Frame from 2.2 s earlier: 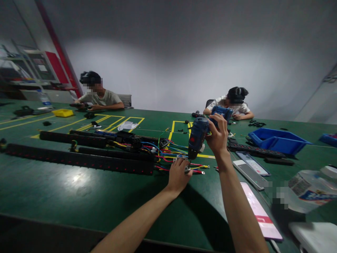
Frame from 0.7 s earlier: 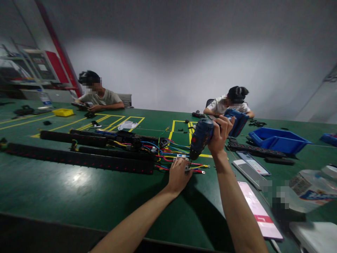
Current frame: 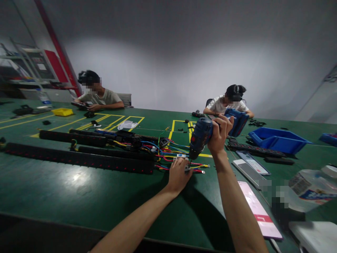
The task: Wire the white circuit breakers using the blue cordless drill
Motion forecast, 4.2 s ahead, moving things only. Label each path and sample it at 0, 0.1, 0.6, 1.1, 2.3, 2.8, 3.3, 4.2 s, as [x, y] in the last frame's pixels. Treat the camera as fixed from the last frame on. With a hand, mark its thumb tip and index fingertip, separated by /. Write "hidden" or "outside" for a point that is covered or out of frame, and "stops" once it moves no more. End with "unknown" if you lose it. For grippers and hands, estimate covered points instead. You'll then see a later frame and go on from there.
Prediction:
blue cordless drill: [207, 130] [208, 130] [208, 130] [209, 130] [217, 130] [223, 130] [221, 135] [224, 140]
right hand: [210, 126]/[207, 123] [210, 125]/[207, 123] [210, 125]/[208, 119] [212, 125]/[209, 123] [218, 127]/[221, 117] [221, 128]/[229, 125] [219, 133]/[222, 131] [218, 136]/[230, 135]

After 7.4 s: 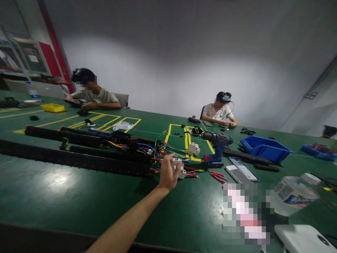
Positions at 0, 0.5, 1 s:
left hand: [178, 163]/[174, 154] [174, 160]/[172, 154] [163, 151]/[171, 148]

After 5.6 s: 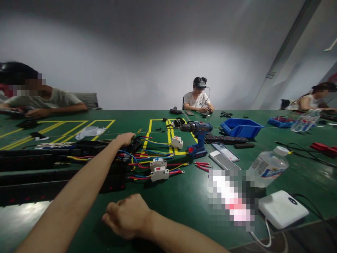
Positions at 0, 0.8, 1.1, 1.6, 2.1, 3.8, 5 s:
long blue power strip with colored wires: [97, 145] [78, 132] [69, 139] [67, 148] [63, 165] [11, 238] [18, 215]
left hand: [134, 140]/[135, 138] [115, 127]/[112, 120] [104, 142]/[98, 134] [94, 159]/[85, 152] [63, 159]/[62, 160] [76, 217]/[29, 216] [106, 200]/[103, 183]
right hand: [101, 222]/[113, 214] [105, 212]/[114, 212] [128, 160]/[115, 171] [121, 154]/[109, 156] [100, 213]/[93, 192] [138, 215]/[132, 204] [183, 182]/[178, 181]

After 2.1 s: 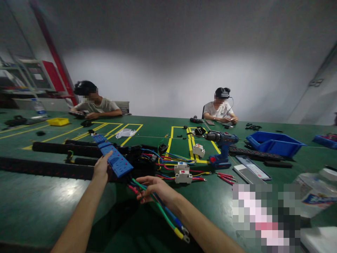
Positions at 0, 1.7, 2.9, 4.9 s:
long blue power strip with colored wires: [112, 156] [85, 201] [92, 185] [90, 184]
left hand: [114, 152]/[113, 152] [124, 197]/[100, 187] [141, 190]/[139, 176] unknown
right hand: [144, 197]/[137, 180] [167, 209]/[161, 198] [206, 190]/[201, 188] [198, 165]/[196, 165]

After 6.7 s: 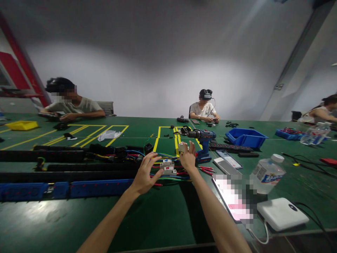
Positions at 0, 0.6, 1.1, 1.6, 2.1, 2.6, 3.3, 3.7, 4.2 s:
white circuit breaker: [183, 148] hidden hidden [181, 147] [183, 148] [181, 155] [172, 167] [167, 168] [166, 171]
left hand: [161, 168]/[162, 157] [163, 170]/[165, 160] [165, 173]/[167, 162] [165, 174]/[168, 164] [164, 173]/[167, 163] [166, 174]/[168, 164] [164, 170]/[165, 172] [167, 174]/[164, 177] [159, 183]/[160, 182]
right hand: [184, 153]/[184, 143] [179, 150]/[179, 142] [178, 146]/[180, 144] [179, 148]/[181, 141] [182, 147]/[189, 140] [179, 152]/[180, 152] [171, 166]/[174, 160] [166, 173]/[166, 169] [170, 167]/[171, 169]

